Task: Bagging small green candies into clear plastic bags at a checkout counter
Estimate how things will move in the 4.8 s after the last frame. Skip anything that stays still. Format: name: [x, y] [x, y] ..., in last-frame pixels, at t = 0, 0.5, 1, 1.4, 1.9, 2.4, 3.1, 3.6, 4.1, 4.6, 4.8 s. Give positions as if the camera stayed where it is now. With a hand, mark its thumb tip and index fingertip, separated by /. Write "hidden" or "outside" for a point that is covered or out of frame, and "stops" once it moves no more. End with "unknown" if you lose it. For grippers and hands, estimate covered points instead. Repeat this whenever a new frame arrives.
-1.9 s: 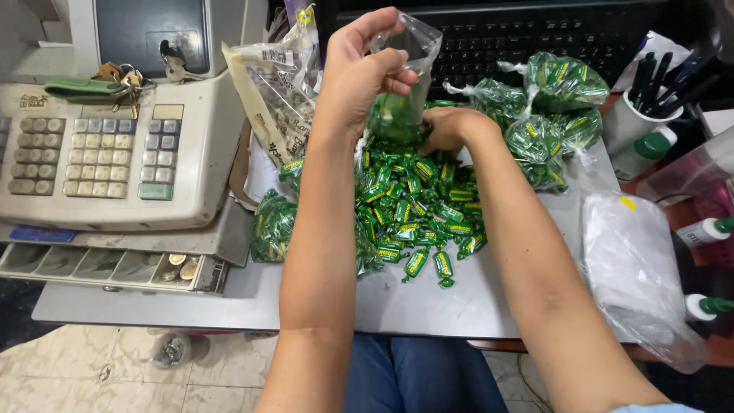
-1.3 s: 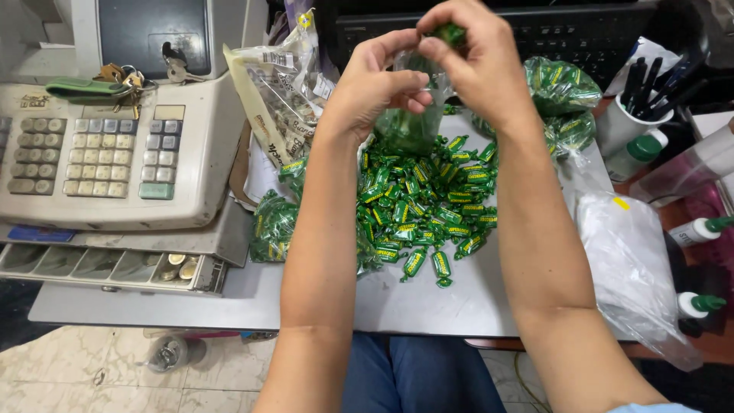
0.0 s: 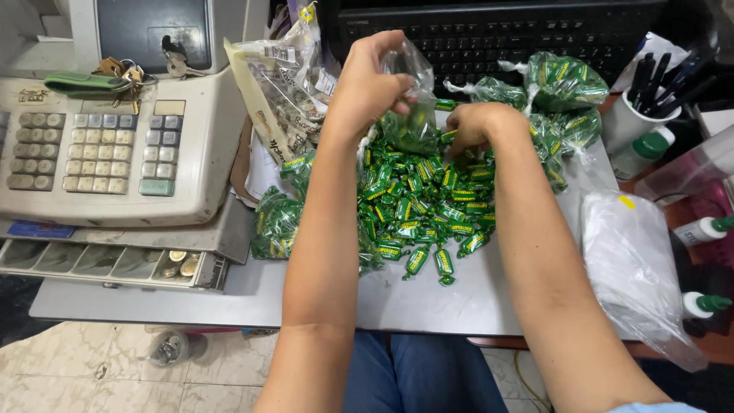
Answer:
clear plastic candy bag: [411, 106] [415, 101] [415, 114] [415, 117] [408, 97] [400, 81] [407, 99] [412, 99] [398, 86] [409, 98] [417, 106]
handful of green candies: [456, 142] [489, 39] [441, 37] [443, 85] hidden hidden hidden hidden hidden hidden hidden
handful of green candies: hidden hidden hidden hidden hidden [427, 125] [471, 21] [415, 53] hidden hidden hidden
handful of green candies: hidden hidden hidden hidden hidden hidden hidden hidden [434, 141] [476, 13] [429, 32]
left hand: [408, 83]/[401, 37] [429, 81]/[417, 35] [433, 87]/[444, 44] [429, 92]/[445, 55] [400, 67]/[400, 26] [388, 47]/[393, 11] [411, 68]/[404, 26] [416, 65]/[413, 24] [394, 53]/[392, 11] [417, 67]/[405, 24] [424, 71]/[415, 27]
right hand: [447, 164]/[450, 141] [462, 56]/[491, 52] [417, 40]/[439, 34] [453, 89]/[437, 74] [444, 97]/[436, 84] [416, 143]/[426, 113] [451, 40]/[475, 13] [428, 28]/[438, 20] [435, 157]/[439, 141] [463, 35]/[483, 26] [434, 32]/[455, 23]

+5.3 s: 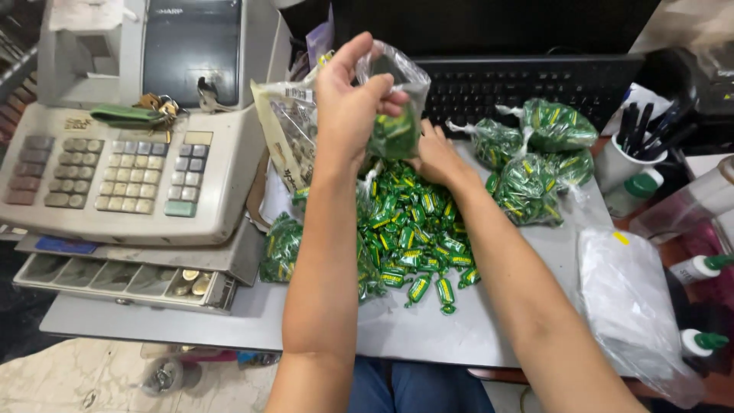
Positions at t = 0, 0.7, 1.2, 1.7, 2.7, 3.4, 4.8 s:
clear plastic candy bag: [396, 109] [396, 115] [427, 139] [409, 142] [432, 92] [353, 62] [432, 138]
handful of green candies: hidden [424, 148] [433, 57] hidden hidden hidden hidden
left hand: [389, 83]/[366, 37] [393, 86]/[374, 44] [429, 107]/[425, 70] [396, 107]/[414, 79] [423, 49]/[476, 74] [412, 51]/[439, 54] [415, 79]/[427, 74]
right hand: [402, 161]/[405, 144] [423, 134]/[420, 131] [425, 83]/[433, 69] [424, 123]/[429, 121] [425, 80]/[446, 102] [490, 42]/[484, 73] [434, 77]/[458, 62]

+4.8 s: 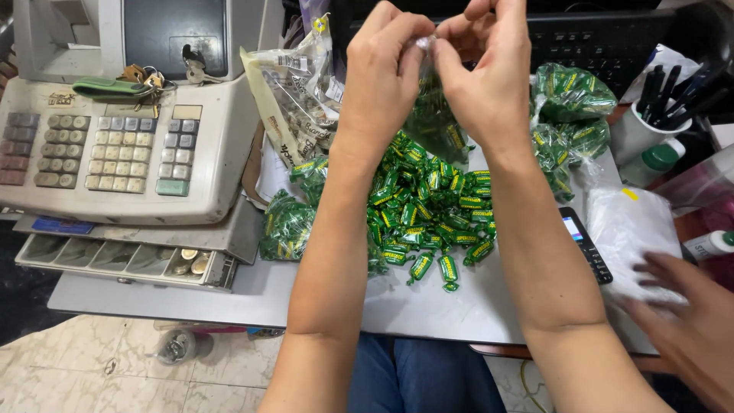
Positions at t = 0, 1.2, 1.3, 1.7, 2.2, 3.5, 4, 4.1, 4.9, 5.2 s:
clear plastic candy bag: [436, 109] [450, 70] [452, 70] [531, 88] [593, 114] stops
clear plastic candy bag: hidden hidden hidden hidden hidden hidden [642, 308] [645, 313] [714, 368] [515, 209]
left hand: [418, 40]/[431, 34] [458, 33]/[448, 50] [457, 34]/[451, 33] [467, 47]/[462, 21] [586, 182]/[578, 158] [624, 314]/[649, 270] [630, 359]/[630, 290] [627, 354]/[613, 290] [617, 307]/[628, 292] [525, 194]/[524, 176]
right hand: [438, 38]/[467, 20] [421, 114]/[427, 42] [429, 105]/[435, 39] [514, 87]/[532, 61] outside [656, 281]/[674, 280] [648, 291]/[661, 292] [652, 295]/[660, 298] outside [497, 158]/[505, 159]

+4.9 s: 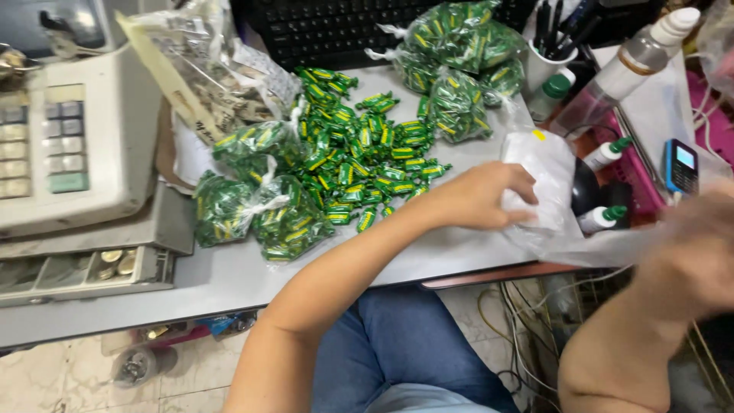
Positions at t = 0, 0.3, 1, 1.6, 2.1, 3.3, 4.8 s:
clear plastic candy bag: [602, 245] [435, 145] [394, 121] [376, 136] [387, 123] [376, 119] [385, 105]
left hand: [531, 218]/[539, 204] [441, 129]/[439, 113] [369, 101]/[357, 107] [366, 111]/[354, 88] [397, 118]/[371, 103] [350, 98]/[348, 88] [370, 122]/[368, 74]
right hand: [660, 171]/[662, 161] [411, 97]/[418, 97] [400, 96]/[400, 88] [408, 162]/[400, 151] [379, 142]/[385, 122] [394, 148]/[398, 122] [412, 163]/[405, 117]

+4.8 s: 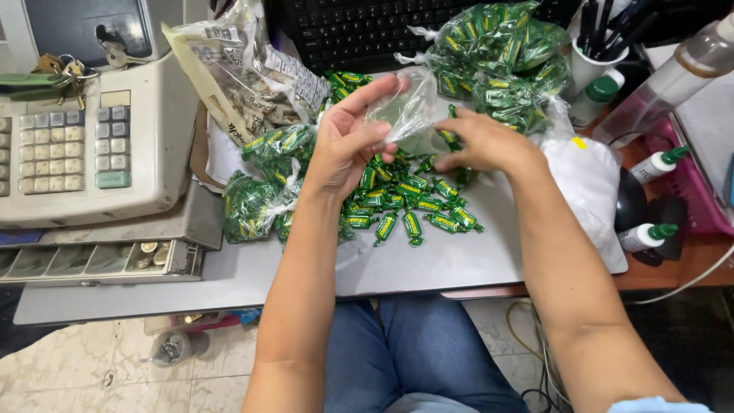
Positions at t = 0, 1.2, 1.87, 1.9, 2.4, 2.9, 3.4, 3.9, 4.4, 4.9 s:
clear plastic candy bag: [408, 112] [401, 113] [403, 117] [404, 117] [409, 117] [409, 131] [399, 122] [423, 134] [419, 132] [435, 40]
handful of green candies: hidden [468, 164] [485, 118] [492, 107] hidden hidden hidden hidden hidden hidden
handful of green candies: hidden hidden hidden hidden hidden [452, 133] [460, 131] [450, 88] [435, 96] [507, 73]
left hand: [391, 130]/[394, 81] [404, 129]/[394, 80] [404, 131]/[393, 84] [404, 132]/[394, 84] [405, 132]/[397, 79] [397, 138]/[401, 91] [382, 122]/[370, 80] [416, 146]/[413, 101] [415, 138]/[412, 96] [423, 27]/outside
right hand: [438, 171]/[434, 124] [478, 182]/[451, 162] [477, 123]/[476, 122] [475, 102]/[479, 104] [484, 123]/[443, 99] [464, 146]/[440, 127] [457, 142]/[457, 134] [442, 101]/[477, 73] [424, 111]/[444, 113] [498, 60]/[515, 65]

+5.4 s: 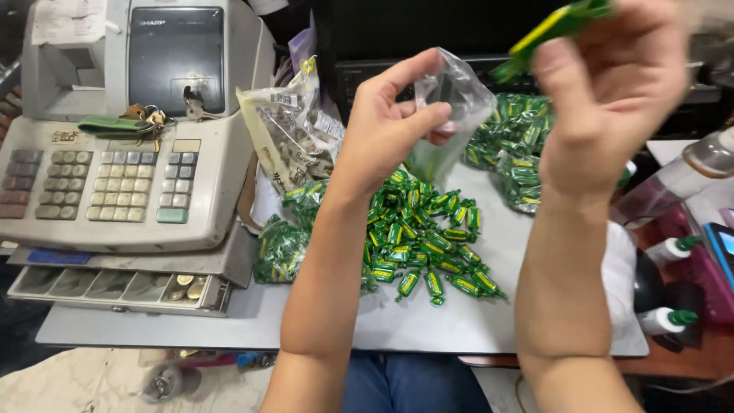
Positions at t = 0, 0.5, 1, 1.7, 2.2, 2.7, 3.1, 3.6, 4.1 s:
clear plastic candy bag: [447, 117] [415, 119] [397, 111] [417, 123] [384, 117] [369, 119] [364, 119] [364, 111] [362, 112]
handful of green candies: hidden [436, 171] [450, 98] [468, 65] hidden hidden hidden hidden hidden
left hand: [447, 109]/[436, 55] [413, 97]/[406, 59] [395, 100]/[376, 52] [415, 111]/[406, 61] [381, 81]/[369, 46] [359, 69]/[346, 44] [347, 65]/[335, 42] [338, 65]/[323, 32] [333, 63]/[313, 28]
right hand: [545, 42]/[602, 24] [447, 186]/[423, 151] [438, 117]/[456, 93] [436, 65]/[467, 60] [427, 76]/[378, 79] [367, 174]/[359, 156] [374, 162]/[367, 138] [376, 147]/[371, 128] [377, 129]/[371, 125]

